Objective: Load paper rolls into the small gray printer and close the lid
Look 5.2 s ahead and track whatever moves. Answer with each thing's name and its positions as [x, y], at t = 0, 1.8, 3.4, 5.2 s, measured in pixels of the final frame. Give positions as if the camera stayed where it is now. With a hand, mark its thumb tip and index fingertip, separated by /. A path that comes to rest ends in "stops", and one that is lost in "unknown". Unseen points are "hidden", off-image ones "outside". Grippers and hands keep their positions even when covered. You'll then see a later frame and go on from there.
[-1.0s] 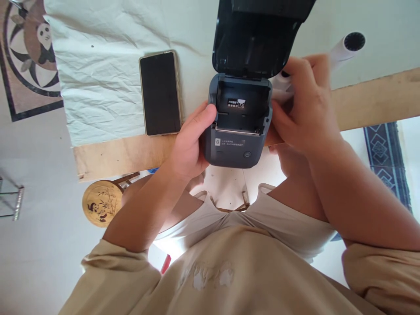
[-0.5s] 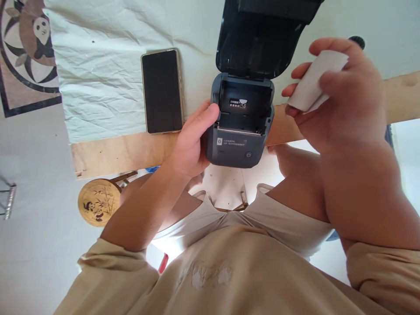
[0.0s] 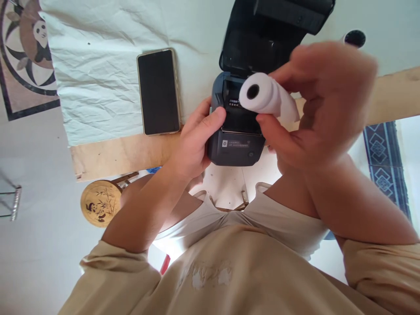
small gray printer with hinged lid: [238, 123] [242, 115] [237, 113] [242, 114]
white paper roll with narrow core: hidden [243, 125] [237, 147] [240, 129]
left hand: [224, 100]/[235, 102] [238, 139]/[224, 83] [205, 94]/[224, 95] [214, 106]/[223, 102]

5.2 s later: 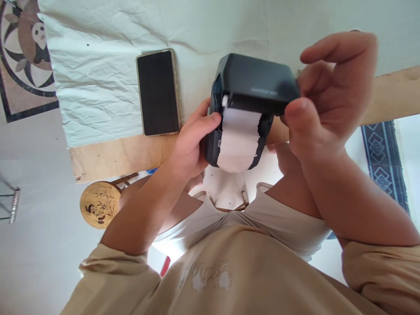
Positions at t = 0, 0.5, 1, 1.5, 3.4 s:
white paper roll with narrow core: [240, 129] [246, 123] [251, 130] [343, 71] hidden
white paper roll with wide black core: [344, 44] [344, 44] [344, 44] [344, 44] [258, 97]
left hand: [213, 107]/[222, 102] [227, 107]/[235, 96] [234, 113]/[243, 100] [216, 101]/[232, 108] [230, 101]/[232, 101]
right hand: [288, 106]/[297, 62] [267, 108]/[265, 105] [256, 135]/[264, 117] [317, 79]/[314, 71] [259, 113]/[258, 111]

